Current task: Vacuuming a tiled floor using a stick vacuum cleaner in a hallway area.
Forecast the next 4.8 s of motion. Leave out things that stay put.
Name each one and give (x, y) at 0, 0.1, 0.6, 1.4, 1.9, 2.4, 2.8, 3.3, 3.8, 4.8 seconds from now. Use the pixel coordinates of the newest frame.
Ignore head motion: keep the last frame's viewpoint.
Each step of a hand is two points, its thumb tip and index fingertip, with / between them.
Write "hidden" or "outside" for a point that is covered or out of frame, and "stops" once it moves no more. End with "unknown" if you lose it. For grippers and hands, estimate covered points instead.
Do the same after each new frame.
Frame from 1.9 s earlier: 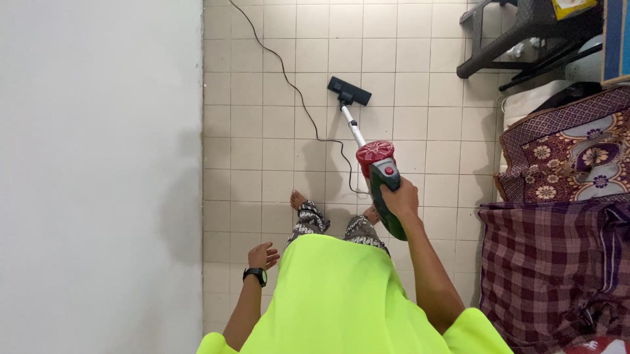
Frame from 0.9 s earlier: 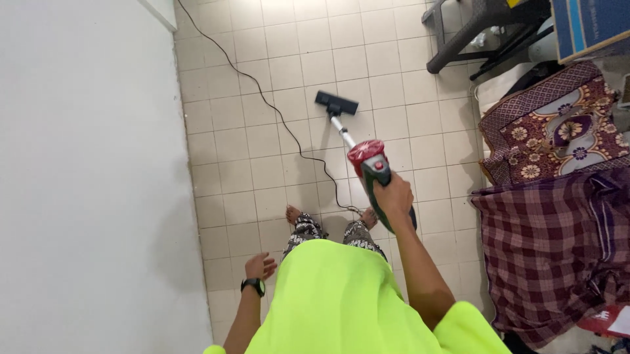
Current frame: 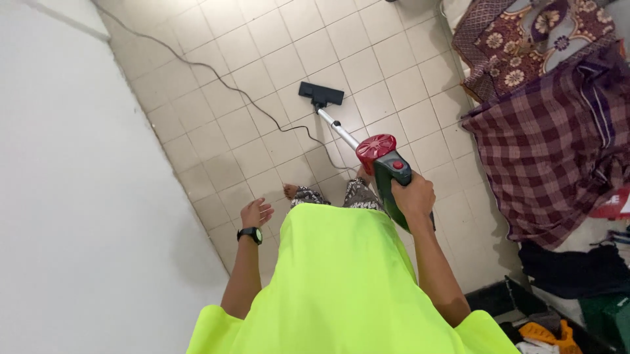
red and black stick vacuum cleaner: (377, 153) (384, 153) (395, 103) (418, 138) (428, 108) (440, 78) (451, 123) (471, 109) (481, 72) (483, 100)
left hand: (261, 200)/(263, 200) (268, 201)/(270, 200) (282, 235)/(285, 235) (279, 214)/(282, 215) (296, 232)/(299, 233) (309, 242)/(311, 242) (310, 220)/(313, 221) (307, 208)/(308, 208) (309, 240)/(309, 242) (302, 220)/(305, 221)
right hand: (397, 180)/(401, 184) (403, 182)/(408, 183) (407, 132)/(413, 129) (431, 172)/(433, 174) (437, 138)/(439, 140) (444, 107)/(446, 109) (459, 155)/(462, 157) (476, 142)/(476, 144) (475, 103)/(475, 104) (481, 130)/(482, 132)

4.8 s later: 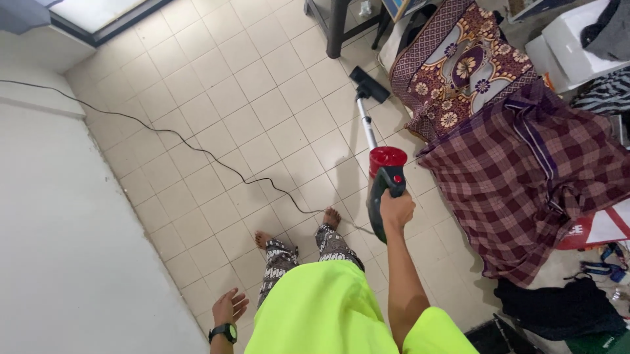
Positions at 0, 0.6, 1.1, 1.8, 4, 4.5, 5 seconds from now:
red and black stick vacuum cleaner: (387, 161) (345, 195) (345, 168) (353, 189) (354, 194) (334, 194) (326, 167)
left hand: (234, 290)/(239, 290) (214, 281)/(220, 281) (210, 295)/(217, 295) (238, 287)/(243, 286) unknown
right hand: (388, 190)/(393, 191) (347, 230)/(355, 229) (349, 199)/(354, 198) (364, 223)/(367, 226) (367, 226)/(372, 228) (354, 224)/(359, 227) (343, 197)/(349, 197)

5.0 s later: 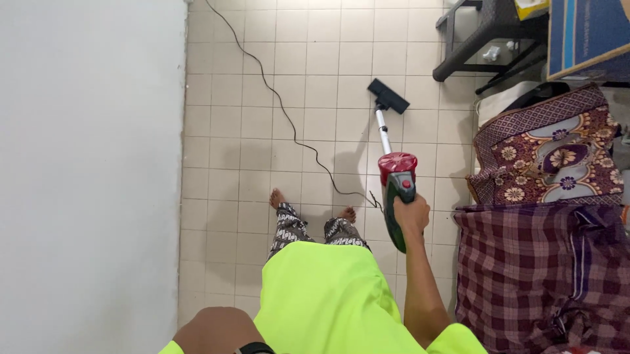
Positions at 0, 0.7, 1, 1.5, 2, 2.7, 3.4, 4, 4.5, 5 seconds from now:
red and black stick vacuum cleaner: (398, 166) (379, 207) (371, 169) (358, 153) (368, 198) (327, 137) (333, 192) (293, 158) (272, 147) (298, 194)
right hand: (398, 200)/(402, 203) (391, 247)/(394, 243) (378, 205)/(382, 203) (366, 186)/(373, 184) (387, 232)/(390, 232) (339, 166)/(342, 168) (353, 225)/(357, 223) (310, 186)/(314, 186) (291, 172)/(293, 174) (318, 218)/(322, 212)

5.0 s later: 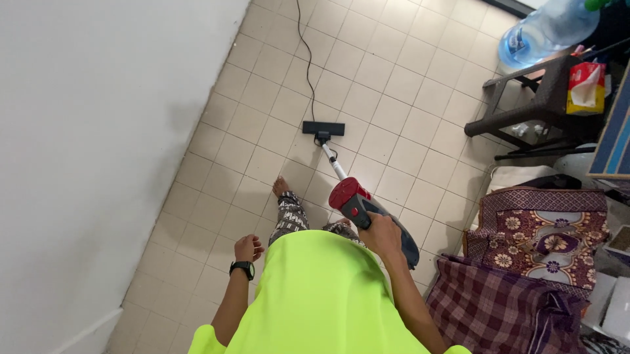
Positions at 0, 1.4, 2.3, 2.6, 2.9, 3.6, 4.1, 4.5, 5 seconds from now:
red and black stick vacuum cleaner: (346, 195) (322, 117) (282, 88) (283, 81) (300, 109) (296, 149) (263, 87) (250, 124) (224, 121)
left hand: (253, 235)/(259, 238) (226, 227)/(231, 230) (195, 218)/(201, 222) (187, 214)/(194, 218) (201, 225)/(207, 229) (221, 245)/(227, 249) (191, 224)/(197, 228) (224, 176)/(233, 182) (234, 134)/(238, 136)
right hand: (359, 225)/(362, 220) (340, 152)/(341, 149) (296, 115)/(297, 116) (292, 108)/(295, 108) (312, 137)/(316, 136) (312, 177)/(314, 172) (272, 114)/(276, 117) (255, 161)/(260, 157) (243, 167)/(234, 149)

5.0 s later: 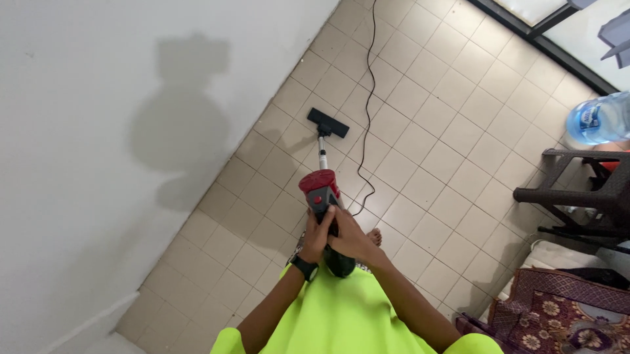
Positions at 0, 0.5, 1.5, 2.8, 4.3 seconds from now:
red and black stick vacuum cleaner: (319, 184) (326, 149) (302, 158) (263, 174) (282, 143)
left hand: (332, 204)/(326, 197) (333, 165)/(329, 173) (311, 174)/(307, 181) (268, 193)/(268, 202) (288, 163)/(284, 171)
right hand: (331, 237)/(323, 214) (414, 278)/(412, 273) (406, 291)/(405, 290) (405, 290)/(401, 289) (402, 296)/(398, 296)

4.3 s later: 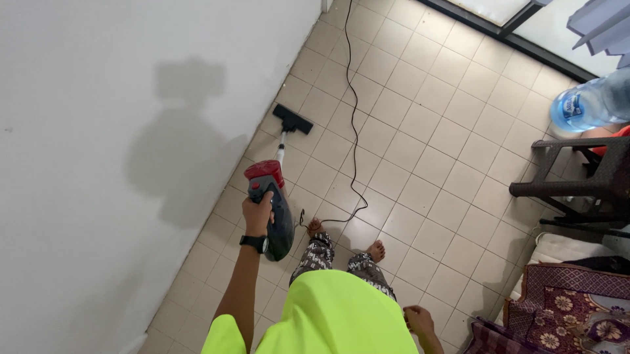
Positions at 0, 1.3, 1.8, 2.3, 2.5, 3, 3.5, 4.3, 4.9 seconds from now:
red and black stick vacuum cleaner: (265, 175) (329, 158) (333, 208) (355, 197) (363, 176) (355, 188) (363, 236) (414, 234) (396, 242)
left hand: (273, 194)/(270, 202) (333, 180)/(333, 185) (342, 233)/(338, 238) (360, 222)/(355, 228) (365, 201)/(359, 207) (362, 214)/(356, 221) (372, 258)/(367, 263) (415, 256)/(411, 264) (399, 267)/(395, 277)
right hand: (406, 311)/(402, 311) (398, 339)/(398, 340) (425, 332)/(423, 331) (432, 348)/(425, 342) outside/(416, 351) (404, 349)/(402, 349) (435, 342)/(434, 339) outside/(438, 351) (424, 347)/(424, 345)

